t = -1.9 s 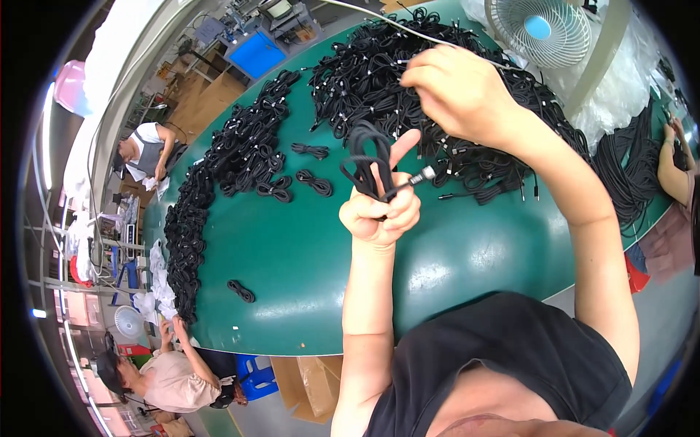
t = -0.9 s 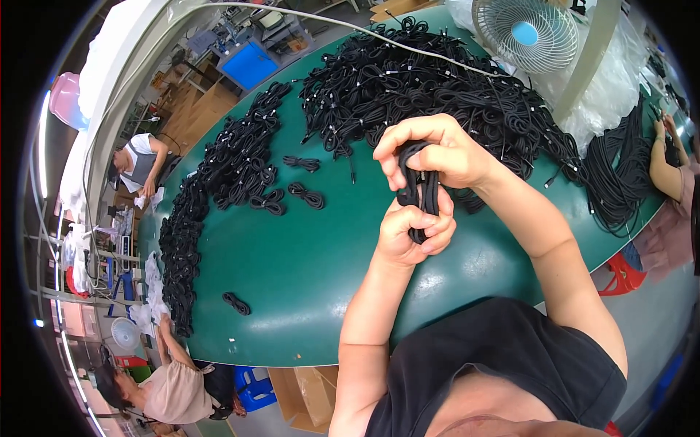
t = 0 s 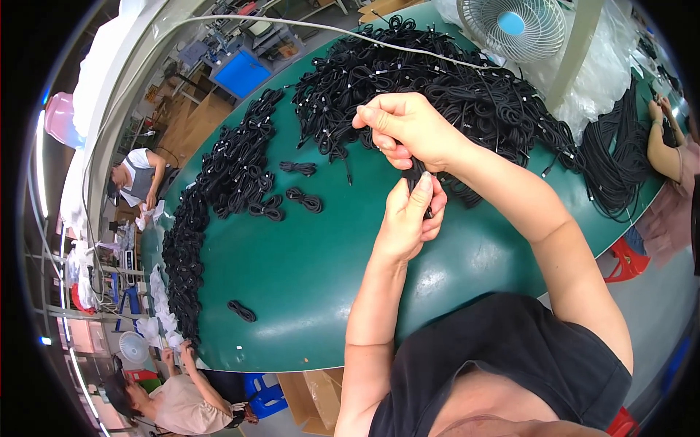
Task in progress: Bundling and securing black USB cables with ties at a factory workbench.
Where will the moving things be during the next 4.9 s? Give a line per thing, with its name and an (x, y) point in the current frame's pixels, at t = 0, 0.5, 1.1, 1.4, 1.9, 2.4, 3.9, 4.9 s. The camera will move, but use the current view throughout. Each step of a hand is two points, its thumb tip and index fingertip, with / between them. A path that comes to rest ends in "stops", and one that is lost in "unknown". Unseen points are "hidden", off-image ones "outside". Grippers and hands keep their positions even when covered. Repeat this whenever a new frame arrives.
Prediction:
coiled black USB cable: (416, 175) (404, 169) (372, 174) (367, 168) (375, 163) (367, 156) (390, 150) hidden
left hand: (424, 175)/(437, 188) (410, 181)/(430, 190) (369, 193)/(394, 204) (371, 190)/(395, 199) (389, 180)/(401, 185) (390, 170)/(365, 166) (362, 168)/(374, 150) (277, 188)/(290, 173)
right hand: (361, 111)/(360, 131) (364, 84)/(342, 119) (398, 175)/(386, 170) (413, 159)/(412, 152) (420, 178)/(448, 176) (382, 175)/(396, 179) (415, 88)/(399, 77) (432, 139)/(426, 130)

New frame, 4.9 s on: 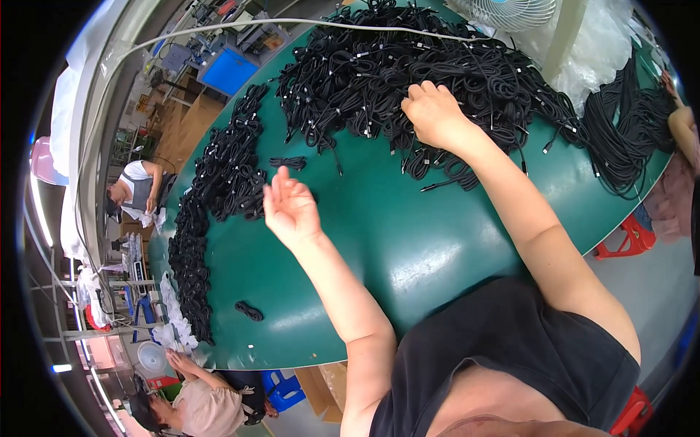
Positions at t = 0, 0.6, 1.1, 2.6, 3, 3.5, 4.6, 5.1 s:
coiled black USB cable: (421, 118) (388, 152) (376, 165) (344, 158) (338, 156) (348, 147) (378, 155) (368, 161)
left hand: (264, 188)/(276, 171) (360, 165)/(371, 151) (359, 162)/(368, 142) (355, 162)/(340, 148) (352, 158)/(342, 145) (358, 156)/(356, 140) (381, 170)/(360, 143) (345, 164)/(354, 154)
right hand: (421, 120)/(414, 111) (375, 139)/(382, 131) (382, 156)/(373, 134) (384, 168)/(387, 161) (378, 166)/(382, 157) (379, 164)/(383, 155) (398, 126)/(383, 110) (380, 145)/(369, 130)

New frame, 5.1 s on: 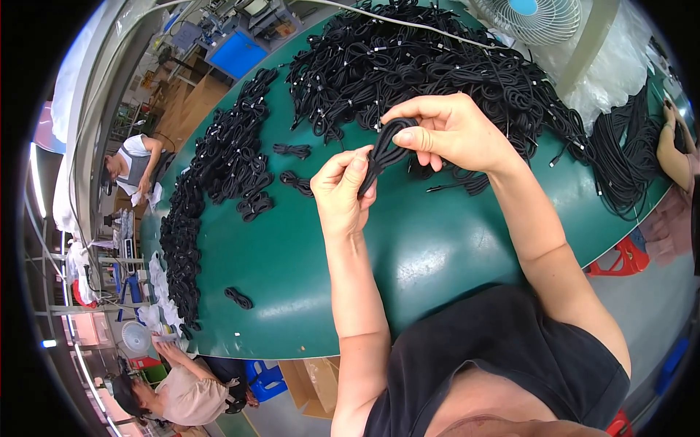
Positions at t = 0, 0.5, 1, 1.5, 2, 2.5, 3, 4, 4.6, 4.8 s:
coiled black USB cable: (382, 155) (346, 145) (364, 144) (371, 173) (416, 203) (443, 232) (448, 234) (278, 203) stops
coiled black USB cable: hidden hidden hidden hidden hidden hidden hidden (464, 184) (396, 211) (393, 214)
left hand: (357, 156)/(366, 146) (329, 148)/(351, 131) (373, 153)/(372, 131) (372, 182)/(380, 151) (393, 205)/(427, 191) (443, 247)/(450, 244) (438, 241)/(459, 237) (343, 225)/(354, 214) (398, 220)/(403, 205) (381, 220)/(396, 200)
right hand: (397, 140)/(386, 124) (386, 180)/(367, 168) (389, 159)/(397, 153) (397, 187)/(396, 170) (414, 137)/(387, 146) (422, 174)/(404, 185) (418, 170)/(406, 193) (490, 188)/(480, 169) (445, 231)/(447, 214) (437, 239)/(439, 230)

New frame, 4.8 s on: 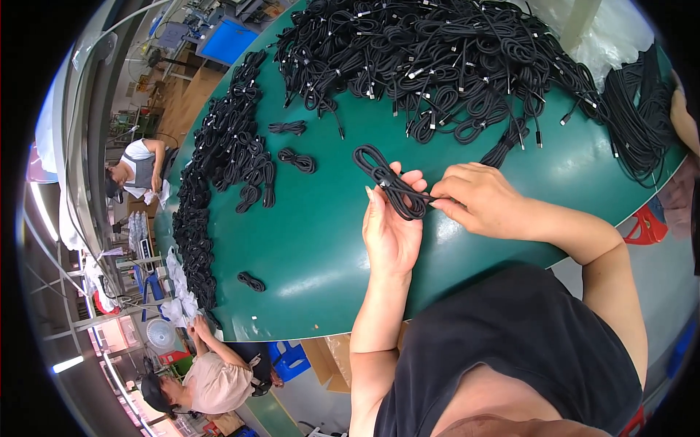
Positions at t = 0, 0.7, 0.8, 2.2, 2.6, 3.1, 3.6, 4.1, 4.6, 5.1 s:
coiled black USB cable: (392, 182) (410, 186) (410, 185) (392, 198) (382, 193) (410, 187) (411, 188) (432, 183) (447, 178) (430, 166)
left hand: (378, 190)/(394, 168) (400, 195)/(413, 175) (403, 194)/(417, 174) (394, 207)/(392, 185) (384, 202)/(381, 180) (413, 197)/(410, 173) (399, 192)/(418, 172) (432, 205)/(426, 180) (433, 200)/(452, 193) (405, 186)/(419, 170)
right hand: (441, 206)/(442, 197) (428, 204)/(435, 199) (425, 199)/(432, 192) (444, 204)/(446, 196) (440, 199)/(443, 189) (438, 203)/(434, 189) (428, 182)/(422, 139) (420, 149)/(413, 145) (430, 94)/(426, 128) (434, 82)/(419, 115)

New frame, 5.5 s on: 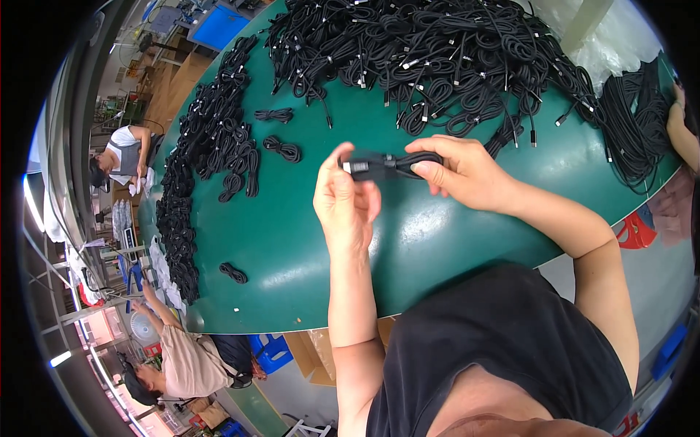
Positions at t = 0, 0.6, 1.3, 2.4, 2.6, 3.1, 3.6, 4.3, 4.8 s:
coiled black USB cable: (390, 166) (385, 164) (393, 171) (376, 172) (381, 166) (389, 166) (395, 213) (242, 198) (242, 198)
left hand: (337, 171)/(353, 150) (398, 177)/(404, 166) (407, 186)/(411, 181) (390, 183)/(395, 183) (397, 177)/(387, 169) (399, 183)/(389, 159) (396, 226)/(409, 215) (366, 163)/(369, 156) (418, 173)/(395, 140)
right hand: (419, 167)/(409, 154) (407, 175)/(409, 162) (419, 183)/(411, 173) (420, 176)/(410, 171) (411, 175)/(405, 170) (408, 177)/(410, 172) (404, 186)/(402, 160) (431, 194)/(415, 183) (403, 134)/(386, 126)

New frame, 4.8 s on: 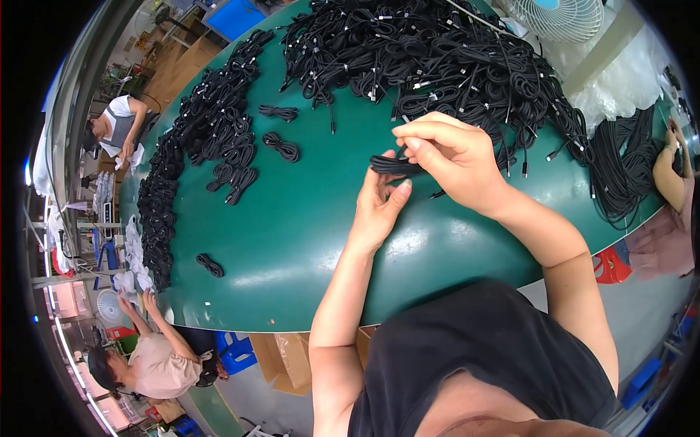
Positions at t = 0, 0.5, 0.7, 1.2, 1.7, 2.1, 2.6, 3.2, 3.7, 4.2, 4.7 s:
coiled black USB cable: (402, 166) (352, 183) (361, 185) (367, 173) (362, 166) (356, 133) (333, 150) (347, 145) (355, 148) (335, 134) (328, 136)
left hand: (416, 187)/(399, 153) (331, 172)/(353, 156) (339, 174)/(359, 159) (355, 175)/(368, 152) (252, 151)/(368, 113) (343, 143)/(351, 100) (339, 160)/(306, 116) (349, 155)/(334, 119) (338, 150)/(344, 113) (349, 167)/(334, 104) (341, 145)/(336, 119)
right hand: (415, 146)/(400, 137) (577, 420)/outside (638, 379)/(649, 391) (649, 362)/(662, 366) (383, 169)/(374, 132) (374, 154)/(364, 121) (389, 154)/(383, 140) (379, 162)/(387, 153) (386, 137)/(395, 107) (393, 128)/(398, 116) (383, 141)/(384, 130)

